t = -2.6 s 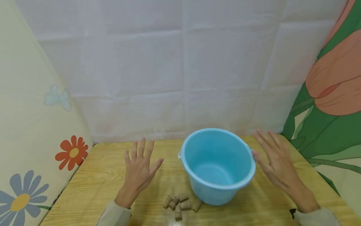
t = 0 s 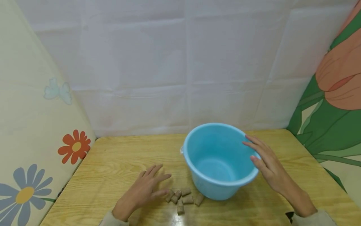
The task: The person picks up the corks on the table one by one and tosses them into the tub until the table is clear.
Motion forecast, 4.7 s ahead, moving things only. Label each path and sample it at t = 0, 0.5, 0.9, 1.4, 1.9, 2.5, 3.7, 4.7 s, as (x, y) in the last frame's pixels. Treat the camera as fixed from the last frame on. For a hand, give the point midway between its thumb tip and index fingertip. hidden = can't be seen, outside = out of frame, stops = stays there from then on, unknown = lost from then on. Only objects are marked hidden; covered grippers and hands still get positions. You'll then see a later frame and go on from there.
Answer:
tan cork: (169, 196) (169, 196) (170, 195) (170, 191) (170, 180) (168, 165) (173, 149) (191, 148)
left hand: (172, 185) (171, 196) (170, 198) (170, 192) (170, 183) (168, 167) (173, 152) (191, 149)

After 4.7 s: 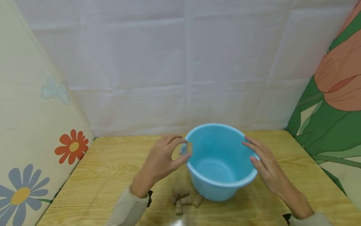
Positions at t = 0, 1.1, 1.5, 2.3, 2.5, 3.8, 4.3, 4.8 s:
tan cork: (190, 149) (205, 151) (206, 152) hidden hidden hidden hidden hidden
left hand: (190, 150) (207, 153) (208, 154) (209, 155) (209, 155) (187, 149) (181, 152) (179, 158)

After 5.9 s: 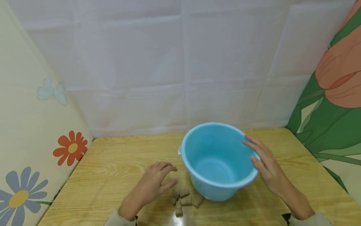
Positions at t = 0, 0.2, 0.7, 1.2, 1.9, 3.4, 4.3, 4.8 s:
tan cork: (175, 198) (175, 198) (175, 198) (175, 198) (176, 196) (171, 186) (168, 163) (170, 157)
left hand: (178, 178) (178, 180) (177, 185) (178, 191) (178, 199) (172, 188) (169, 165) (173, 159)

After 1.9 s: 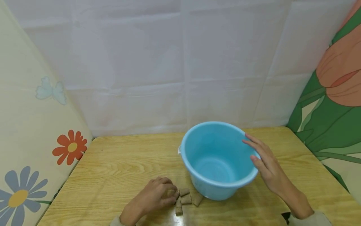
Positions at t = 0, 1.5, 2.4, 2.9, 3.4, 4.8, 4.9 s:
tan cork: (176, 195) (171, 186) (167, 163) (170, 156) (177, 151) (199, 153) (200, 153)
left hand: (178, 198) (172, 187) (169, 164) (172, 158) (179, 154) (203, 155) (203, 156)

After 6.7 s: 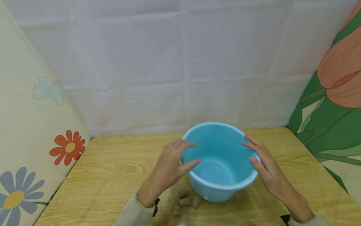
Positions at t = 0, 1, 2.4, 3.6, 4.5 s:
left hand: (200, 156) (184, 156) (177, 174) (179, 193) (181, 210)

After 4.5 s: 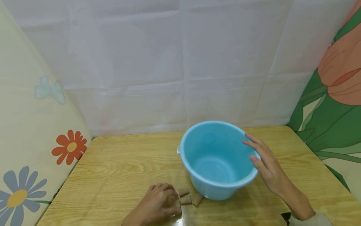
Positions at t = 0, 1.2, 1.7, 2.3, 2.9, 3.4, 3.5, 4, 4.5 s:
tan cork: (178, 207) (176, 198) (172, 184) (171, 166) (174, 158) (181, 154) (182, 154) (190, 152) (197, 152)
left hand: (182, 208) (178, 201) (173, 187) (171, 169) (174, 161) (182, 156) (183, 156) (192, 156) (199, 156)

